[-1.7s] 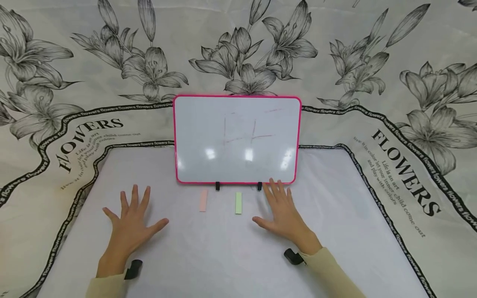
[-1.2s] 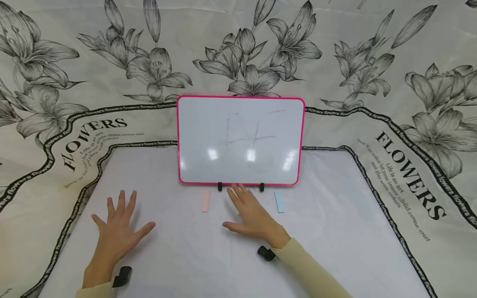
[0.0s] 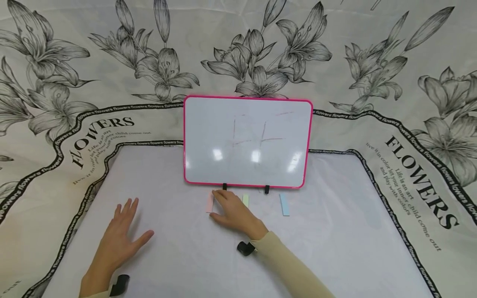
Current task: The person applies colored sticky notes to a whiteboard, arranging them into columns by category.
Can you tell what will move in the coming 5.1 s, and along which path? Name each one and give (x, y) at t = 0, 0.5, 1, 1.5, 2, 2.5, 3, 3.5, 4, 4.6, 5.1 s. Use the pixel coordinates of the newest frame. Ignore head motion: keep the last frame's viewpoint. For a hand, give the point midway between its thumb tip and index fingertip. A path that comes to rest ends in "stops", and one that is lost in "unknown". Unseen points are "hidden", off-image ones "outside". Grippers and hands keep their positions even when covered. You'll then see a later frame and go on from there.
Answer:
pink sticky note pad: (209, 202) (209, 202) (209, 203) (209, 204) (210, 206) (210, 206) (210, 207) (208, 210) stops
left hand: (154, 214) (164, 216) (166, 218) (170, 217) (184, 220) (207, 218) (211, 215) (213, 213) stops

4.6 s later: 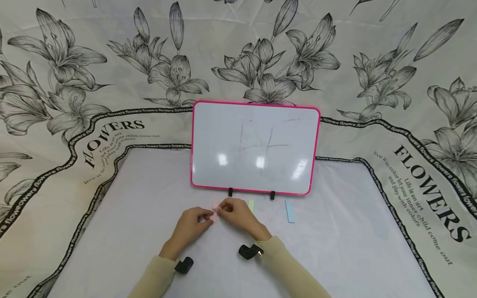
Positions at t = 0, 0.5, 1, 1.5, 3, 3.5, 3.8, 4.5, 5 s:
pink sticky note: (216, 208) (217, 208) (218, 207) (220, 206) (221, 206) (224, 203) (225, 202) (230, 199) (233, 198)
right hand: (225, 210) (226, 209) (228, 207) (231, 205) (232, 205) (236, 200) (238, 198) (244, 193) (246, 191)

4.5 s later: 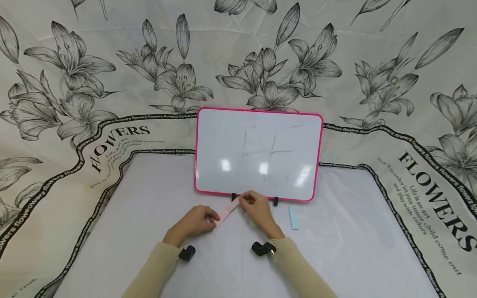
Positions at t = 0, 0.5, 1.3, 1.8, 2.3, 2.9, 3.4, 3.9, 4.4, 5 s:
pink sticky note: (233, 204) (236, 203) (243, 193) (245, 194) (251, 190) (252, 182) (247, 178) (248, 163) (237, 144) (227, 122)
left hand: (225, 223) (226, 224) (226, 225) (230, 227) (224, 224) (213, 216) (226, 224) stops
right hand: (247, 199) (249, 197) (256, 191) (259, 192) (265, 189) (267, 182) (261, 178) (262, 161) (251, 140) (240, 118)

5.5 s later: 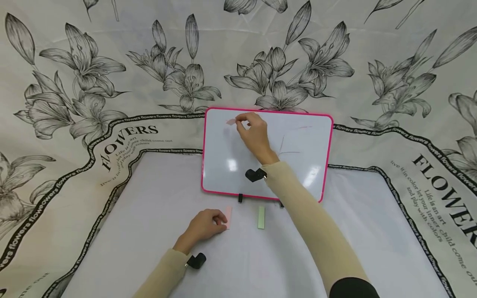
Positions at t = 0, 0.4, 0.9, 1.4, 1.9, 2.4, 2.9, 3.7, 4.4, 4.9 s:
right hand: (244, 120) (243, 123) (247, 122) (243, 127) (241, 126) (242, 124) (238, 130) (236, 137) (237, 142) (237, 146)

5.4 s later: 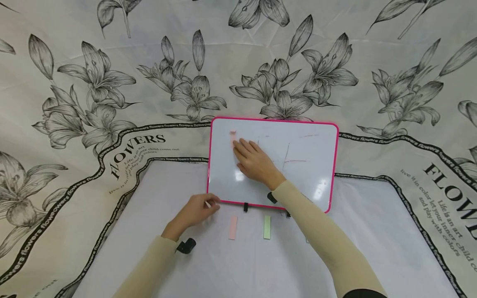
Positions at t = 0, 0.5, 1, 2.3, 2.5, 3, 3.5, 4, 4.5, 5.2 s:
left hand: (228, 205) (229, 152) (238, 142) (238, 140) (240, 140) (236, 141) (232, 156) (234, 193) (232, 216) (219, 224)
right hand: (243, 155) (243, 156) (243, 156) (243, 157) (243, 157) (243, 157) (248, 166) (266, 187) (271, 207) (247, 226)

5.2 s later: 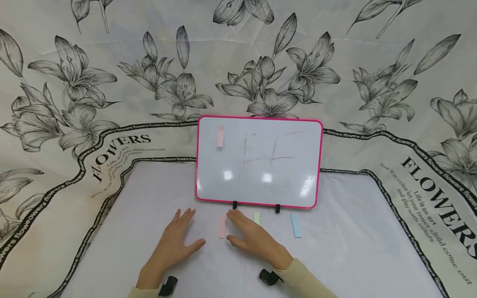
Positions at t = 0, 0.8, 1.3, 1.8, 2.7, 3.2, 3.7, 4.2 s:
pink sticky note pad: (222, 227) (222, 227) (222, 227) (222, 229) (223, 231) (222, 238) stops
left hand: (208, 224) (206, 227) (211, 232) (211, 236) (217, 238) (221, 240) (225, 238) (231, 240)
right hand: (236, 225) (230, 231) (229, 233) (229, 234) (229, 233) (230, 231) (234, 229) (234, 229)

